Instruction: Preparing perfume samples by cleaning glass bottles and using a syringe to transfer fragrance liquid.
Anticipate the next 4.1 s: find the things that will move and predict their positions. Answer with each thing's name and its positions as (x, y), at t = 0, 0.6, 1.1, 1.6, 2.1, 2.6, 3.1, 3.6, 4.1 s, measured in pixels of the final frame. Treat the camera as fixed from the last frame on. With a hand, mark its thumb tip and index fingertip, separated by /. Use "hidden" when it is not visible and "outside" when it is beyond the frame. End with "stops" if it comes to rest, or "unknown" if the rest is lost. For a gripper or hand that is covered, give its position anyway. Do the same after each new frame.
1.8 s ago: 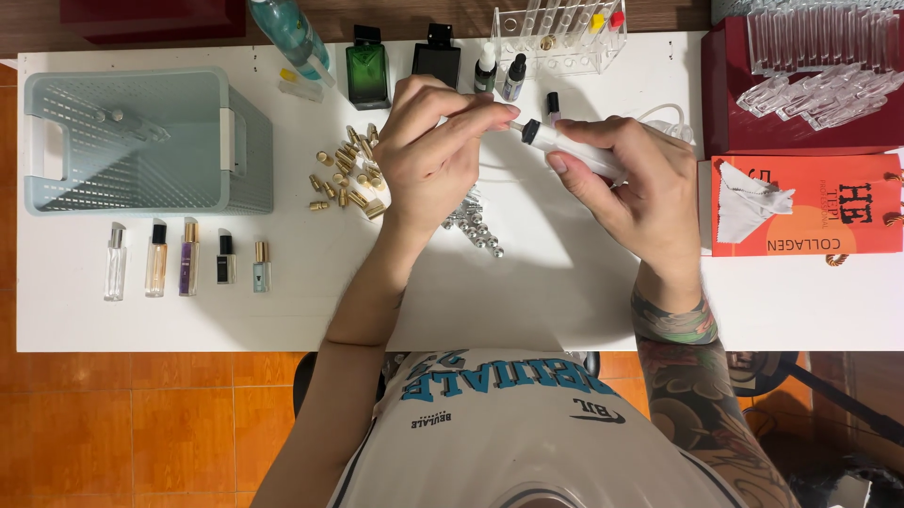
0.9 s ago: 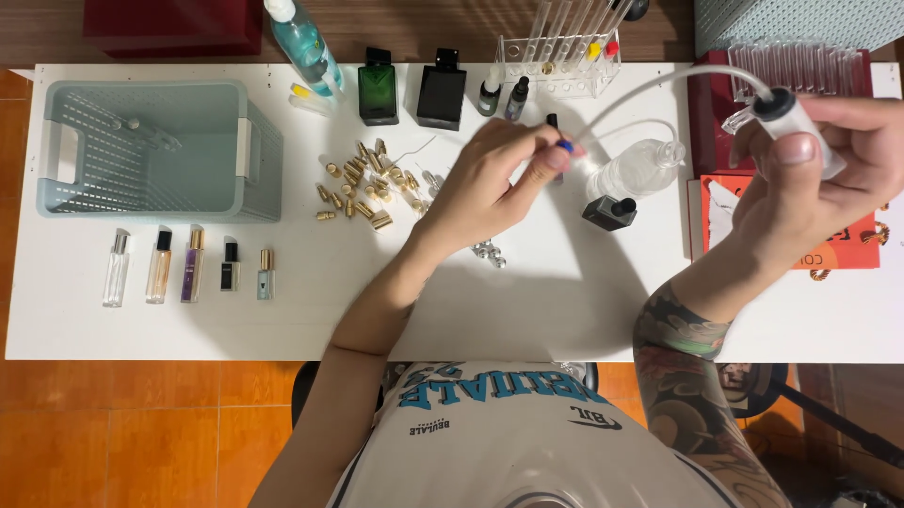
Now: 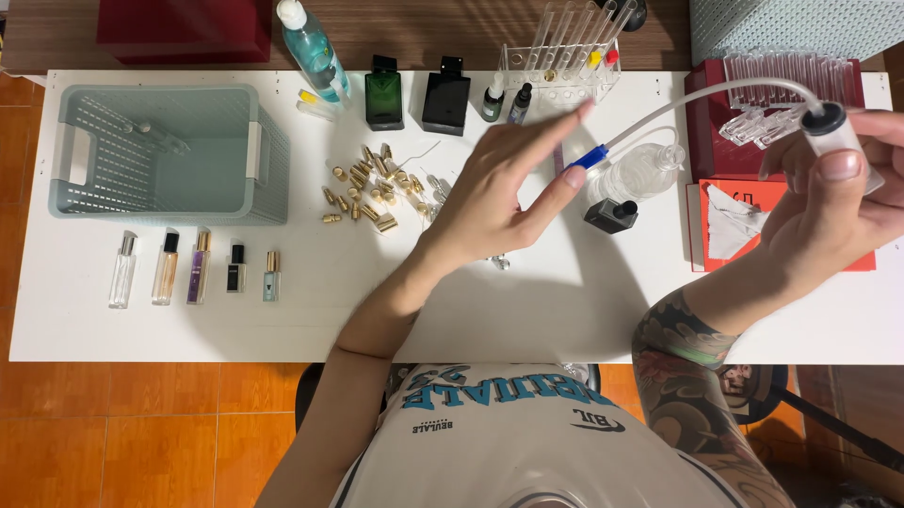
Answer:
clear plastic syringe: (839, 148) (614, 190) (603, 175) (565, 177) (546, 187) (553, 189) (565, 179) (568, 173) (606, 150)
clear flexible tube with blue connector: (589, 158) (496, 148) (493, 114) (484, 119) (470, 96) (484, 98) (473, 144) (465, 146) (484, 151)
left hand: (574, 177)/(589, 118) (618, 188)/(643, 183) (592, 161)/(634, 151) (541, 135)/(570, 167) (506, 103)/(536, 135) (519, 106)/(550, 139) (521, 111)/(546, 128) (517, 116)/(549, 126) (538, 110)/(590, 104)
right hand: (843, 156)/(838, 137) (620, 212)/(658, 176) (620, 220)/(595, 225) (573, 224)/(576, 229) (558, 248)/(564, 254) (568, 253)/(568, 258) (587, 228)/(598, 246) (599, 212)/(605, 238) (586, 153)/(605, 114)

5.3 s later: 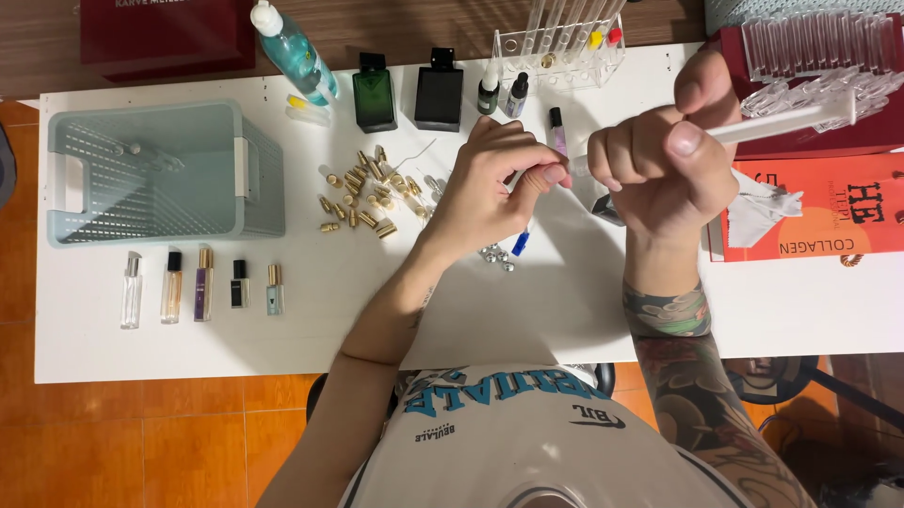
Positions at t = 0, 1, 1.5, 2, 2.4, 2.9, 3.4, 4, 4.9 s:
clear plastic syringe: (706, 138) (508, 169) (549, 158) (545, 139) (636, 114) (774, 112) (842, 72) (767, 57) (829, 16)
clear flexible tube with blue connector: (520, 243) (461, 153) (486, 133) (497, 135) (522, 147) (552, 160) (595, 134) (603, 149) (567, 174)
left hand: (559, 170)/(560, 184) (281, 59)/(315, 50) (471, 121)/(477, 109) (497, 138)/(495, 130) (493, 129)/(502, 117) (522, 144)/(529, 142) (560, 129)/(561, 75) (571, 150)/(567, 58) (555, 163)/(568, 139)
right hand: (683, 131)/(684, 111) (483, 186)/(478, 146) (514, 158)/(509, 133) (500, 142)/(519, 142) (601, 108)/(597, 100) (840, 84)/(799, 102) outside/(815, 121) (888, 23)/(787, 88) outside/(824, 38)

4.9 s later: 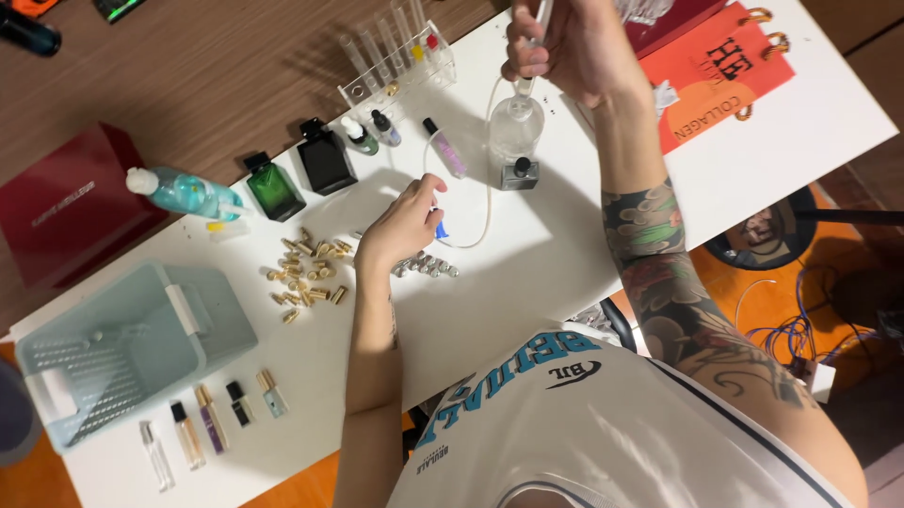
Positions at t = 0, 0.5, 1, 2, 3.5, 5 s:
clear plastic syringe: (538, 31) hidden hidden (459, 184) (449, 113) (423, 136)
clear flexible tube with blue connector: (439, 226) (403, 241) stops
left hand: (438, 212)/(437, 188) (442, 202)/(439, 172) (405, 192)/(399, 166) (418, 213)/(393, 169) (412, 215)/(392, 185) (412, 216)/(391, 185)

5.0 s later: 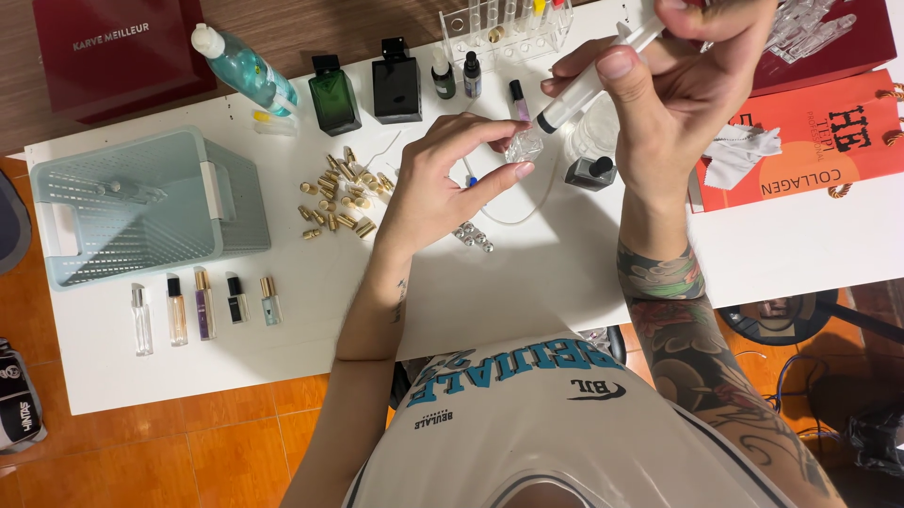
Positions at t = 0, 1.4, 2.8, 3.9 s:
clear plastic syringe: (596, 79) (795, 90) (818, 87) (614, 111)
clear flexible tube with blue connector: (472, 183) (472, 183) (443, 227) hidden
small clear glass bottle: (524, 145) (485, 183) (480, 200) (480, 200)
left hand: (525, 169)/(519, 126) (497, 189)/(500, 164) (479, 144)/(479, 138) (466, 145)/(483, 122)
right hand: (615, 47)/(687, 34) (893, 78)/(843, 34) outside (663, 95)/(643, 74)

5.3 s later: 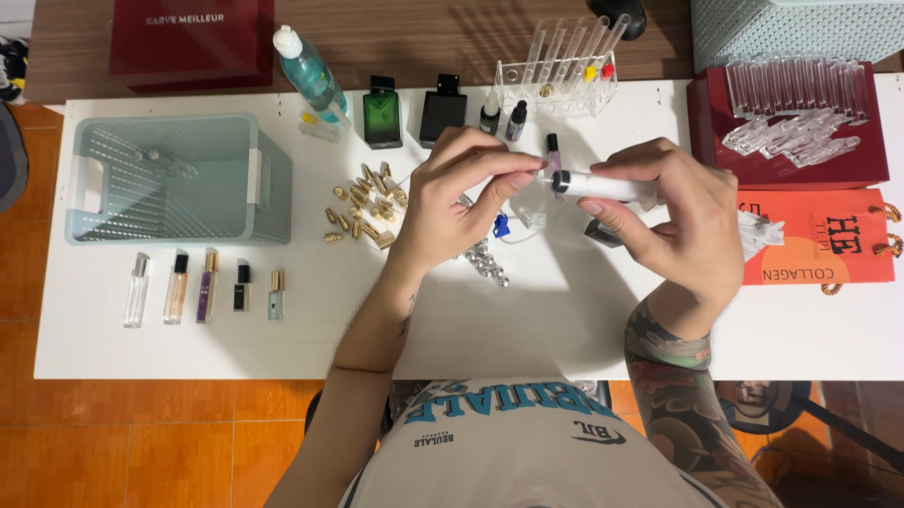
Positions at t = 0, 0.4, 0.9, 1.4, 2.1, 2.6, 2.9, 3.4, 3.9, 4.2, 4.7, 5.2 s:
clear plastic syringe: (610, 188) (611, 189) (608, 196) (606, 194) (592, 190) (623, 195) (624, 203) (617, 203) (644, 196) (695, 184) (765, 169) (782, 162)
clear flexible tube with blue connector: (501, 224) (507, 221) (501, 220) (492, 222) (501, 228) (492, 217) (489, 220) (487, 219) (499, 226) (509, 216) (538, 186) (549, 151)
left hand: (527, 175)/(532, 158) (534, 184)/(540, 166) (529, 182)/(535, 163) (517, 179)/(530, 163) (501, 166)/(529, 156) (542, 188)/(545, 171) (549, 198)/(544, 181) (544, 199)/(541, 181) (525, 189)/(535, 165) (528, 191)/(540, 182) (536, 198)/(554, 183) (557, 235)/(546, 152)
right hand: (584, 204)/(614, 175) (583, 205)/(609, 176) (584, 208)/(596, 177) (581, 204)/(590, 174) (570, 199)/(587, 174) (596, 204)/(610, 175) (597, 213)/(610, 184) (590, 215)/(604, 185) (616, 202)/(633, 172) (663, 180)/(689, 154) (745, 165)/(771, 141) (763, 163)/(823, 125)

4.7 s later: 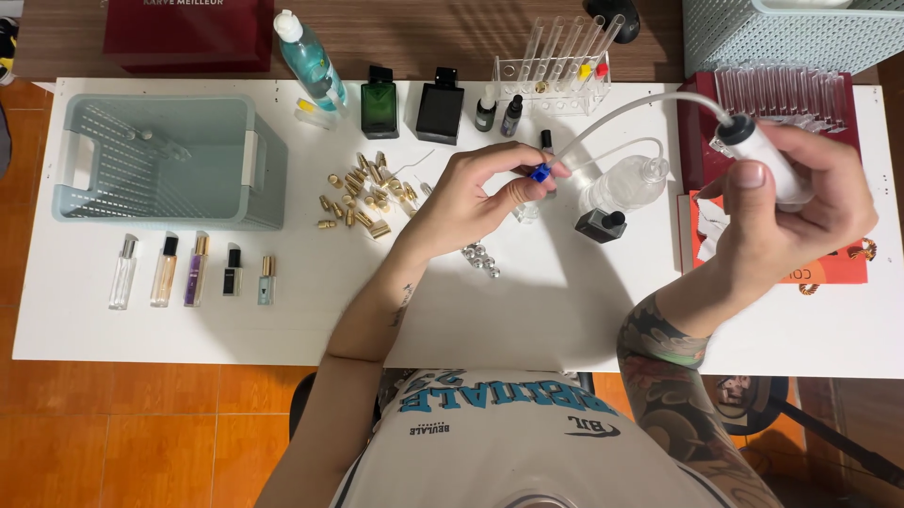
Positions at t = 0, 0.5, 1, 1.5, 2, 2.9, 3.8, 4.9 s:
clear plastic syringe: (763, 161) (778, 155) (556, 176) (553, 167) (528, 181) (530, 196) (582, 145) (672, 171)
clear flexible tube with blue connector: (540, 174) (551, 139) (471, 138) (467, 105) (472, 113) (481, 124) (473, 160) (556, 221)
left hand: (537, 186)/(555, 171) (560, 222)/(553, 136) (525, 150)/(567, 150) (516, 140)/(563, 145) (492, 132)/(526, 163) (485, 113)/(519, 142) (516, 112)/(560, 97) (598, 214)/(620, 210)
right hand: (745, 156)/(769, 134) (761, 155)/(818, 120) (556, 195)/(602, 139) (568, 201)/(566, 215) (538, 224)/(541, 232) (545, 253)/(550, 263) (616, 171)/(626, 186) (725, 144)/(680, 124)

